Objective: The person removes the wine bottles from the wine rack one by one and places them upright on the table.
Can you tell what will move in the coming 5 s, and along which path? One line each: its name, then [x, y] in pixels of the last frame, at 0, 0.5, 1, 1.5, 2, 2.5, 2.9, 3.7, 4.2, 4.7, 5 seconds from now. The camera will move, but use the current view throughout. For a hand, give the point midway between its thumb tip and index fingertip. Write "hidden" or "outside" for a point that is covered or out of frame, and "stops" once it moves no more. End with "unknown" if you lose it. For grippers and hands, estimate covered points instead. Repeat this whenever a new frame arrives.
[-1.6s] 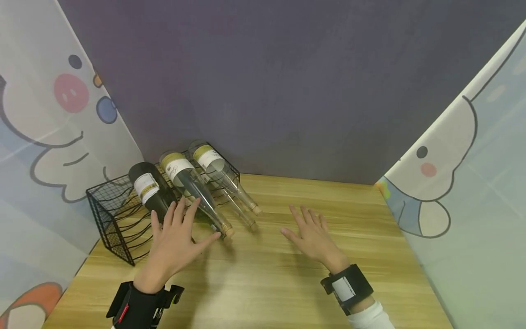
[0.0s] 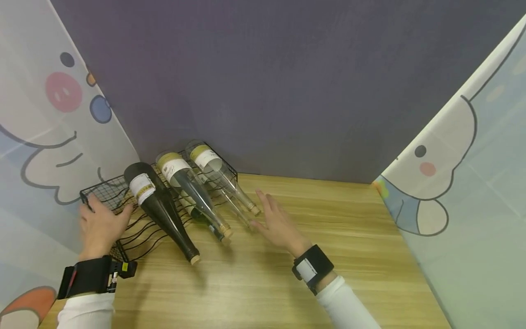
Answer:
clear glass wine bottle with white and gold label: [219, 173] [219, 173] [219, 171] [219, 171] [219, 171] [223, 175] [224, 176] [228, 177] [229, 178] [228, 177] [225, 173]
left hand: [96, 202] [82, 212] [78, 214] [78, 215] stops
right hand: [251, 207] [239, 203] [244, 201] [244, 200] [244, 208] [245, 202] [245, 207] [246, 209] [246, 207] [245, 206] [244, 199]

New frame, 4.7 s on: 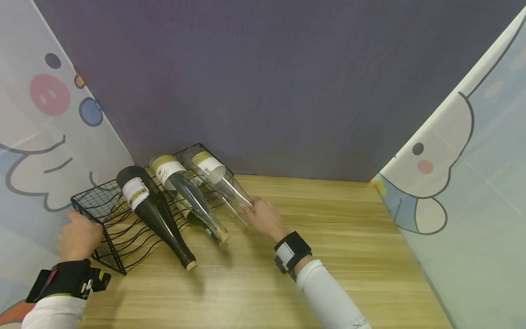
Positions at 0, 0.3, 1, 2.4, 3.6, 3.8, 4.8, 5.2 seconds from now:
clear glass wine bottle with white and gold label: [224, 179] [221, 176] [225, 172] [252, 169] [287, 169] [292, 170] [313, 178] [313, 181]
right hand: [242, 209] [241, 202] [246, 201] [274, 202] [309, 204] [313, 205] [332, 210] [334, 214]

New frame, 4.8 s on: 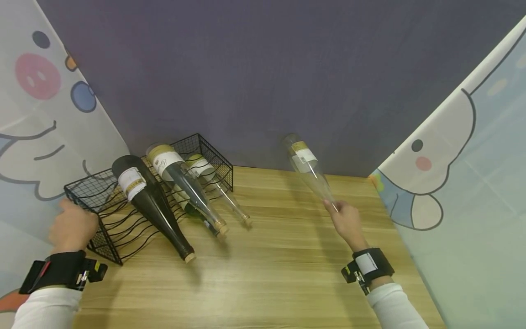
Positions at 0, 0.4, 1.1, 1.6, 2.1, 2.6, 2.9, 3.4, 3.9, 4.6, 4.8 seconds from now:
clear glass wine bottle with white and gold label: [313, 173] [313, 176] [312, 188] [308, 192] [308, 193] [307, 193] [305, 190] [306, 189] [309, 184] stops
right hand: [332, 205] [333, 210] [331, 219] [329, 221] [329, 222] [328, 226] [325, 215] [334, 204] [340, 188] [351, 185] [350, 192]

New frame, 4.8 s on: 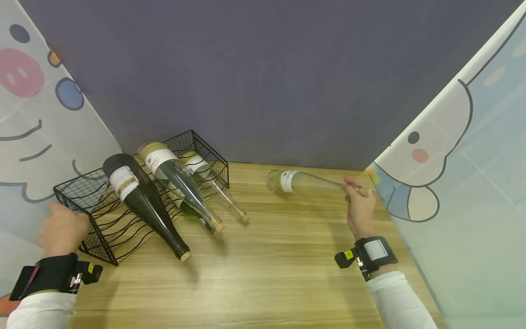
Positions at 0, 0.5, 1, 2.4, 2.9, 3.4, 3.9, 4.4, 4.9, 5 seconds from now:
clear glass wine bottle with white and gold label: [308, 183] [298, 187] [293, 196] [302, 182] [301, 182] [300, 181] stops
right hand: [347, 187] [322, 196] [297, 203] [316, 162] [313, 154] [310, 149] [303, 148] [299, 148] [302, 149] [303, 149]

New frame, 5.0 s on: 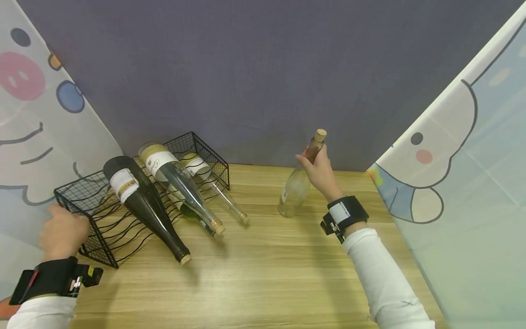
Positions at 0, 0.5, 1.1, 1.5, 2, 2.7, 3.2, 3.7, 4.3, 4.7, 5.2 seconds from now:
clear glass wine bottle with white and gold label: [298, 180] [299, 180] [299, 179] [303, 178] [313, 177] [329, 177] [336, 178] [347, 179] [358, 181] [368, 185] [370, 185]
right hand: [304, 150] [303, 154] [305, 155] [309, 154] [321, 152] [340, 153] [350, 157] [363, 157] [376, 159] [387, 162] [392, 163]

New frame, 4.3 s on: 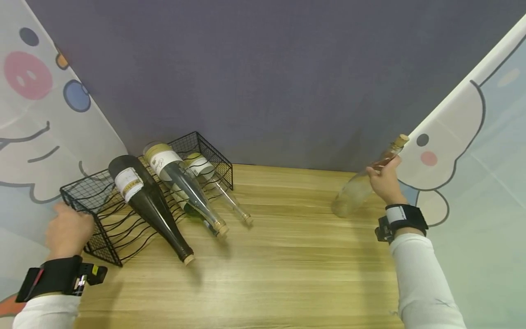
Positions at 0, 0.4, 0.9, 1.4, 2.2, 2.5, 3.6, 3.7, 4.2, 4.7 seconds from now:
clear glass wine bottle with white and gold label: [363, 183] [373, 187] stops
right hand: [382, 161] [393, 164] [397, 164] [406, 155] [418, 132] [409, 121] [311, 117] [301, 119] [262, 132] [237, 144]

